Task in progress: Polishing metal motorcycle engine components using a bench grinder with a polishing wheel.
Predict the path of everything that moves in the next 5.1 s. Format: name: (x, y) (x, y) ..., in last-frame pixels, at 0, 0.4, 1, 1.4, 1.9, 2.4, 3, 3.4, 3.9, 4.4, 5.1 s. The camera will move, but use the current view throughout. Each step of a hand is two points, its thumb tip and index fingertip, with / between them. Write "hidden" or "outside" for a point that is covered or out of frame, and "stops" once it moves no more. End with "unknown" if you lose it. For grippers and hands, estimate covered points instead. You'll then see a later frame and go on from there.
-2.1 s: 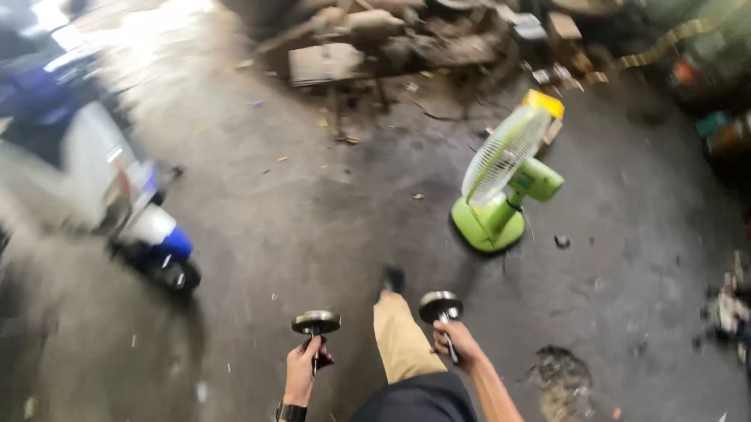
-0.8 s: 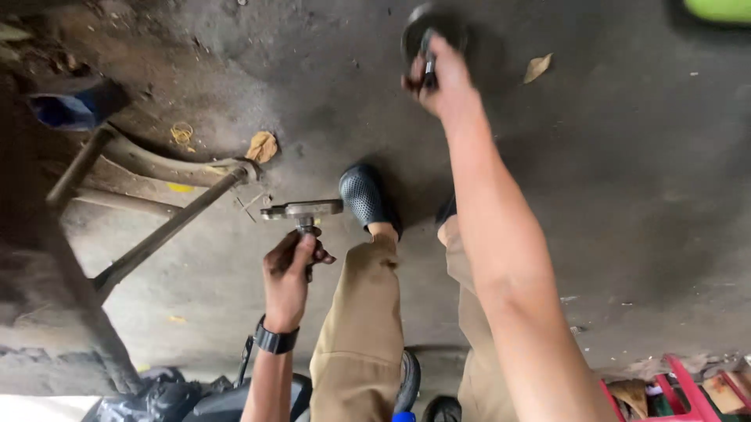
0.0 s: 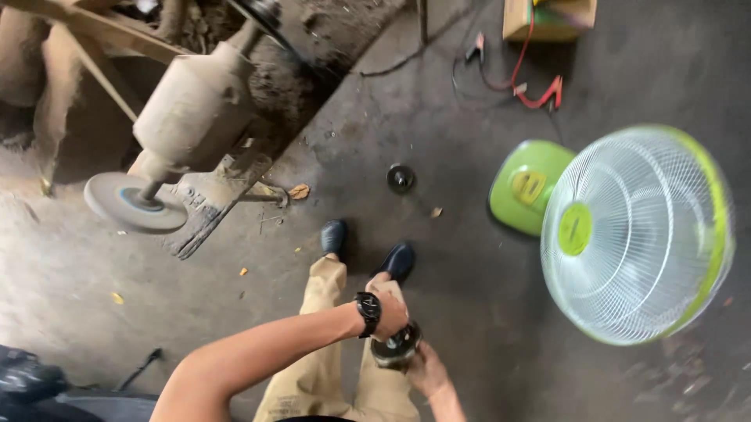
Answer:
steel crankshaft half (disc with shaft): (395, 343) (377, 274) (320, 91) (308, 132) (327, 80) (322, 134) (310, 107) (324, 106) (307, 106) (325, 77) (327, 113)
left hand: (381, 327)/(383, 325) (351, 256)/(356, 233) (307, 111)/(308, 100) (284, 145)/(282, 123) (316, 98)/(317, 91) (288, 152)/(290, 112) (285, 121)/(281, 100) (294, 118)/(284, 97) (282, 123)/(278, 103) (313, 96)/(314, 92) (290, 128)/(285, 109)
right hand: (421, 338)/(402, 330) (402, 271)/(394, 265) (325, 71)/(319, 81) (329, 118)/(316, 126) (329, 52)/(321, 66) (359, 124)/(348, 131) (335, 90)/(327, 102) (351, 85)/(340, 103) (330, 89)/(318, 101) (331, 46)/(328, 66) (361, 94)/(353, 111)

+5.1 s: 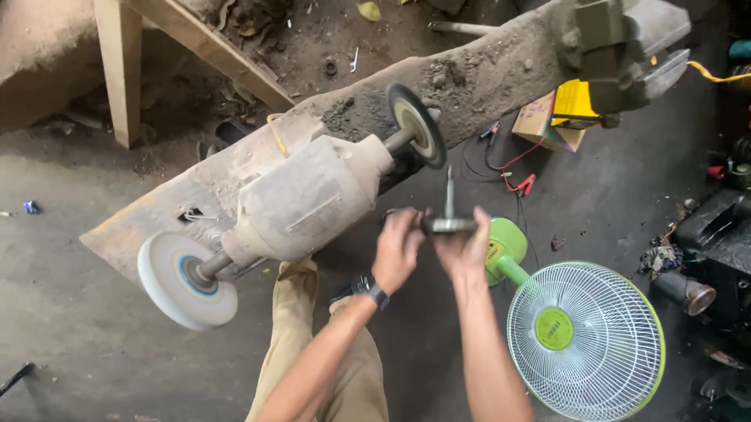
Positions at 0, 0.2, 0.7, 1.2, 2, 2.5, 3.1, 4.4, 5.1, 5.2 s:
steel crankshaft half (disc with shaft): (448, 222) (445, 178) (454, 245) (447, 206) (447, 209) (470, 301) (472, 194) (471, 172) (472, 160) (464, 175)
left hand: (421, 235)/(420, 213) (419, 192)/(418, 182) (428, 256)/(446, 238) (418, 213)/(421, 196) (424, 220)/(420, 210) (444, 310)/(447, 303) (444, 207)/(443, 202) (443, 196)/(435, 192) (454, 177)/(437, 177) (444, 187)/(435, 188)
right hand: (479, 210)/(451, 210) (468, 161)/(443, 161) (480, 236)/(461, 232) (472, 195)/(441, 194) (472, 198)/(450, 197) (483, 294)/(469, 274) (475, 207)/(483, 197) (473, 190)/(483, 187) (468, 183)/(471, 172) (463, 185)/(471, 181)

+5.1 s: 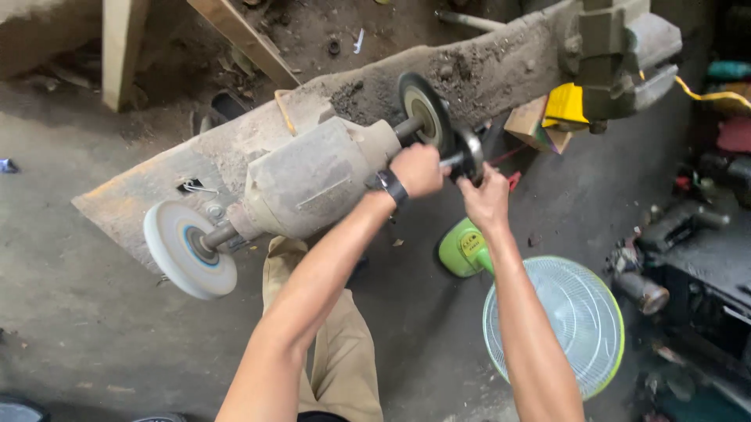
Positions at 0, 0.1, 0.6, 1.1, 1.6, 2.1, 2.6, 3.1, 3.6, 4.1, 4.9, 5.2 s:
steel crankshaft half (disc with shaft): (466, 157) (456, 170) (426, 248) (436, 178) (432, 197) (419, 186) (414, 179) (425, 181) (466, 250) (459, 182) (442, 187) (461, 202)
left hand: (447, 171)/(431, 170) (436, 180)/(428, 180) (410, 250)/(414, 246) (422, 183)/(418, 171) (415, 195)/(414, 183) (405, 197)/(401, 187) (406, 201)/(403, 197) (417, 192)/(411, 192) (433, 246)/(451, 229) (424, 179)/(439, 180) (408, 197)/(421, 195) (429, 202)/(441, 202)
right hand: (461, 178)/(464, 168) (454, 180)/(462, 177) (432, 268)/(434, 257) (439, 183)/(438, 191) (428, 197)/(424, 207) (417, 200)/(419, 212) (412, 189)/(416, 198) (424, 182)/(427, 190) (473, 270)/(459, 241) (439, 187)/(450, 178) (433, 203)/(442, 188) (450, 223)/(456, 201)

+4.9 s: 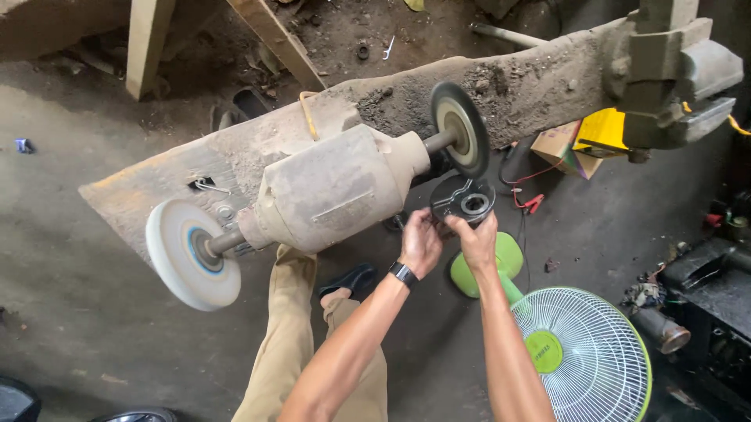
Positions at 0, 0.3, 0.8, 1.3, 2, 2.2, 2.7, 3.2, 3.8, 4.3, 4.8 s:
steel crankshaft half (disc with shaft): (462, 200) (483, 218) (474, 196) (465, 230) (463, 194) (458, 210) (472, 190) (473, 188) (520, 247) (419, 315) (402, 276)
left hand: (425, 209)/(439, 207) (447, 216)/(460, 216) (442, 193)/(452, 196) (455, 246)/(458, 235) (464, 198)/(455, 192) (446, 219)/(448, 203) (462, 218)/(461, 193) (457, 211)/(464, 194) (481, 273)/(488, 225) (409, 296)/(409, 298) (398, 234)/(411, 225)
right hand: (451, 217)/(462, 202) (469, 240)/(477, 217) (446, 205)/(455, 197) (475, 247)/(469, 233) (494, 199)/(465, 190) (492, 220)/(468, 203) (471, 203)/(470, 193) (455, 197)/(465, 187) (520, 263)/(520, 240) (416, 329)/(412, 331) (397, 279)/(398, 287)

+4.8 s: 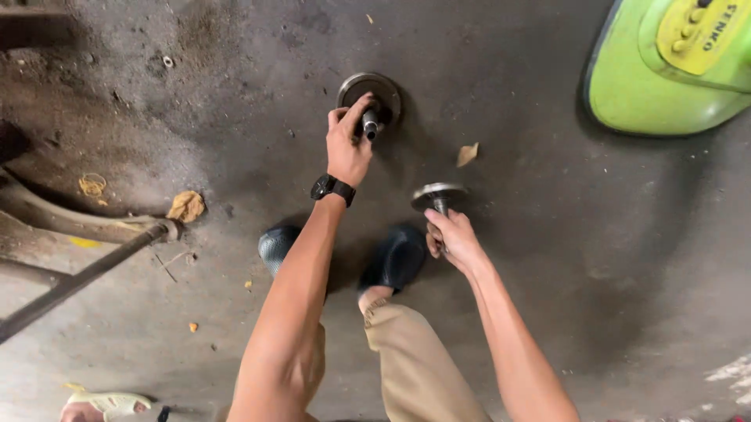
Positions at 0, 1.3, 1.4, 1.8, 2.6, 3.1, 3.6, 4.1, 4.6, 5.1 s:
steel crankshaft half (disc with shaft): (439, 198) (361, 135) stops
steel crankshaft half (disc with shaft): (368, 103) outside outside outside outside outside outside outside outside outside
left hand: (364, 133)/(369, 97) outside outside outside outside outside unknown
right hand: (428, 213)/(439, 225) outside outside outside unknown

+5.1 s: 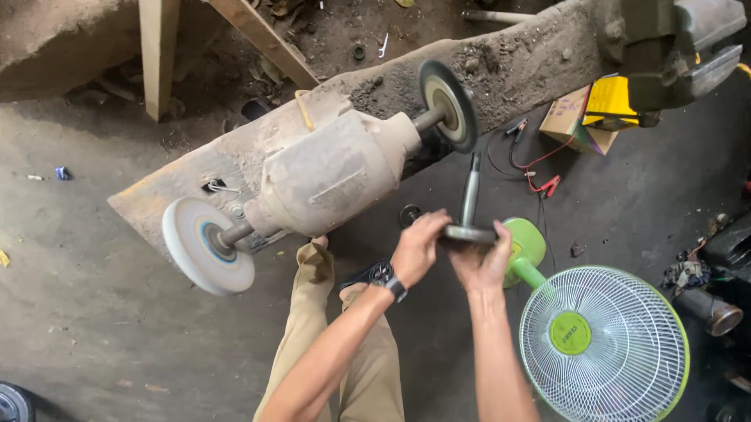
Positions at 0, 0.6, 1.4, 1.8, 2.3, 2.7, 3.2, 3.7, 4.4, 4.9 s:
steel crankshaft half (disc with shaft): (468, 231) (475, 187) (476, 179) (472, 236) (475, 202) (475, 221) (467, 263) (492, 283) (508, 134) (509, 152)
left hand: (434, 231)/(448, 216) (444, 189)/(449, 182) (446, 187)/(448, 175) (455, 253)/(473, 230) (445, 208)/(449, 191) (456, 231)/(461, 203) (432, 271)/(441, 237) (478, 297)/(470, 294) (478, 160)/(465, 156) (487, 166)/(476, 161)
right hand: (497, 221)/(470, 208) (507, 174)/(478, 176) (507, 165)/(481, 167) (501, 230)/(480, 228) (506, 188)/(475, 186) (505, 208)/(479, 210) (484, 254)/(474, 246) (486, 301)/(495, 282) (500, 153)/(502, 139) (499, 173)/(502, 163)

